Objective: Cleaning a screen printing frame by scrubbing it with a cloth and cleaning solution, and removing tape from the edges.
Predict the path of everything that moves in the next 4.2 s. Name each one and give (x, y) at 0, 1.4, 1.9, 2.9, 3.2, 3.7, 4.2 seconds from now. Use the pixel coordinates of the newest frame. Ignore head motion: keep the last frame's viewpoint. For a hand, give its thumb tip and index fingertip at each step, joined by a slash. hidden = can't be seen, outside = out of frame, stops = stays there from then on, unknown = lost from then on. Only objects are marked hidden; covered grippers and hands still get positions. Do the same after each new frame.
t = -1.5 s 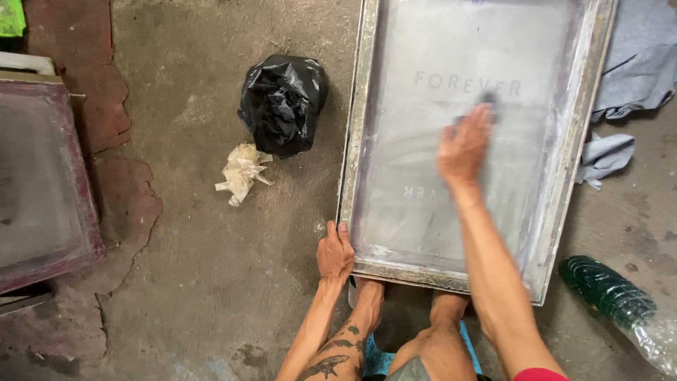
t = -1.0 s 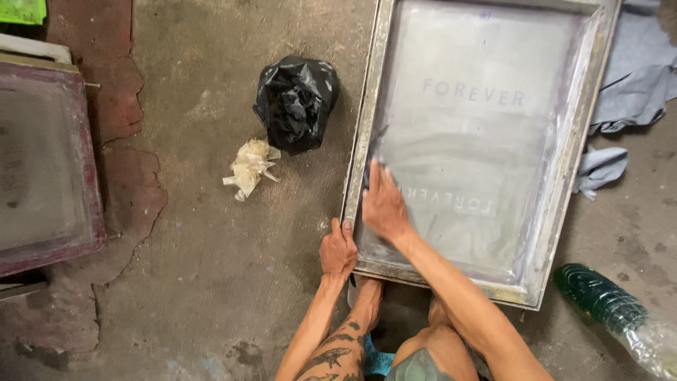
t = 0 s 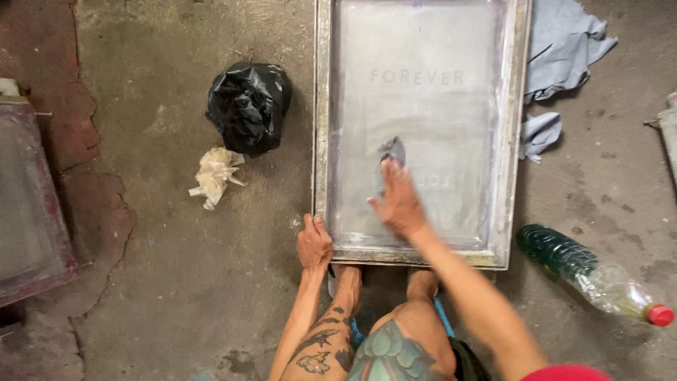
small wadded blue-grey cloth: (392, 157) (454, 220) (455, 204) (353, 164) (368, 211) (421, 162) (439, 231)
right hand: (364, 208)/(374, 172) (468, 211)/(454, 205) (433, 214)/(433, 200) (351, 169)/(354, 175) (364, 207)/(366, 211) (424, 170)/(414, 175) (457, 221)/(454, 220)

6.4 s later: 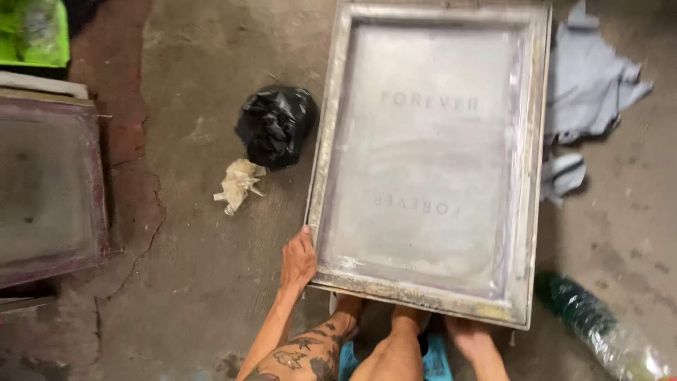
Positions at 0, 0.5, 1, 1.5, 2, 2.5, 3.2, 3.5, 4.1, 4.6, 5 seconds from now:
metal screen printing frame with FOREVER lettering: (427, 151) (422, 150) (421, 139) (421, 140) (422, 134) (427, 143) (432, 139) (434, 140) (440, 142) stops
left hand: (305, 226)/(313, 246) (315, 231)/(318, 237) (327, 190)/(324, 191) (326, 184)/(327, 188) (329, 199)/(323, 190) (330, 220)/(326, 211) stops

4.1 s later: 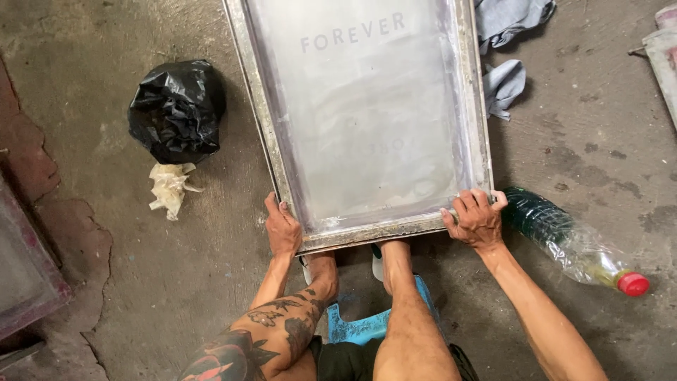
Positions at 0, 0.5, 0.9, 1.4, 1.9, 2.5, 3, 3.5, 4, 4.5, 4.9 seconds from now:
metal screen printing frame with FOREVER lettering: (366, 85) (364, 84) (368, 86) (364, 85) (362, 88) (364, 80) (361, 78) (351, 85) (343, 83) stops
translucent whitish tape strip: hidden hidden hidden hidden hidden hidden (279, 167) (279, 167) (279, 167) (279, 167) (264, 96)
right hand: (443, 210)/(458, 206) (445, 213)/(457, 201) (460, 201)/(461, 189) (458, 199)/(456, 203) (453, 199)/(458, 197) (407, 178)/(407, 179) (268, 110)/(284, 82) (247, 101)/(273, 91) (285, 90)/(286, 86) (287, 86)/(283, 84) (282, 95)/(282, 89)

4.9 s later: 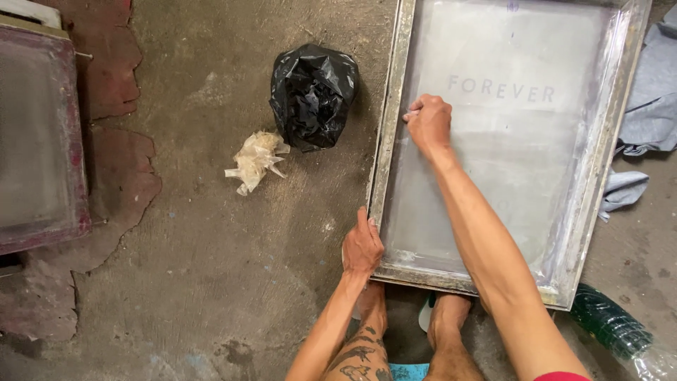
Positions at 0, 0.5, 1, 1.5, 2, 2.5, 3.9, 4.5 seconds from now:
metal screen printing frame with FOREVER lettering: (494, 138) (490, 137) (484, 138) (484, 135) (482, 134) (484, 141) (479, 127) (467, 115)
translucent whitish tape strip: (408, 116) (400, 117) (389, 150) (383, 225) (396, 341) (404, 281) (538, 264) outside
left hand: (371, 222)/(366, 210) (369, 224)/(365, 213) (364, 226)/(364, 217) (364, 223)/(365, 215) (367, 229)/(373, 223) (378, 283)/(374, 282) (371, 265)/(356, 246) (357, 245)/(344, 222)
right hand: (406, 117)/(410, 112) (404, 121)/(408, 123) (387, 148)/(391, 151) (383, 245)/(383, 252) outside (421, 278)/(421, 255) (532, 263)/(538, 250) outside

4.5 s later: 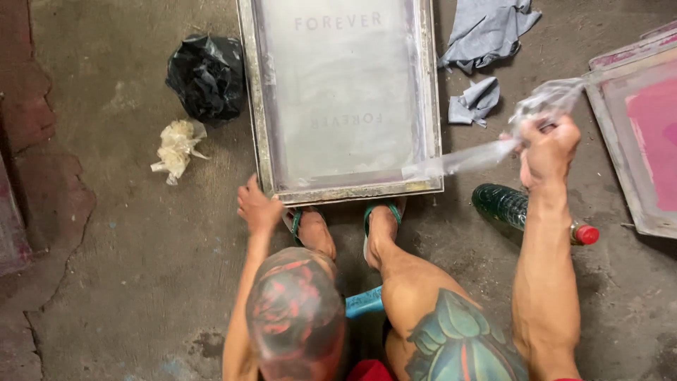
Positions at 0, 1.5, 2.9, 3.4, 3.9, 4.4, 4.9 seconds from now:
translucent whitish tape strip: (518, 129) (410, 43) hidden outside (450, 61) (452, 52) (446, 57)
left hand: (280, 192)/(263, 175) (358, 197)/(364, 184) (372, 187)/(375, 175) (421, 58)/(421, 52) (421, 52)/(420, 48) (424, 52)/(421, 52) (417, 58)/(416, 54)
right hand: (522, 125)/(530, 113) (427, 61)/(432, 59) unknown

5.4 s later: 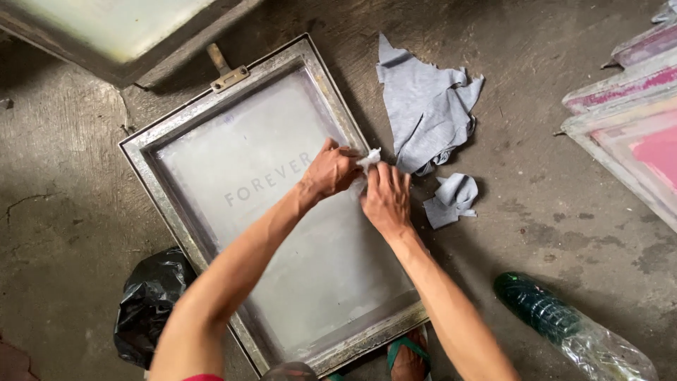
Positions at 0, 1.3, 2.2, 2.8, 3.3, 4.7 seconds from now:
translucent whitish tape strip: (368, 161) (350, 99) (364, 108) (373, 114) (353, 111) (199, 105)
left hand: (359, 173)/(352, 173) (438, 265)/(429, 239) (422, 249)/(423, 229) (329, 66)/(324, 63) (261, 81)/(273, 68) (183, 200)/(158, 183)
right hand: (364, 189)/(371, 170) (364, 92)/(368, 92) unknown

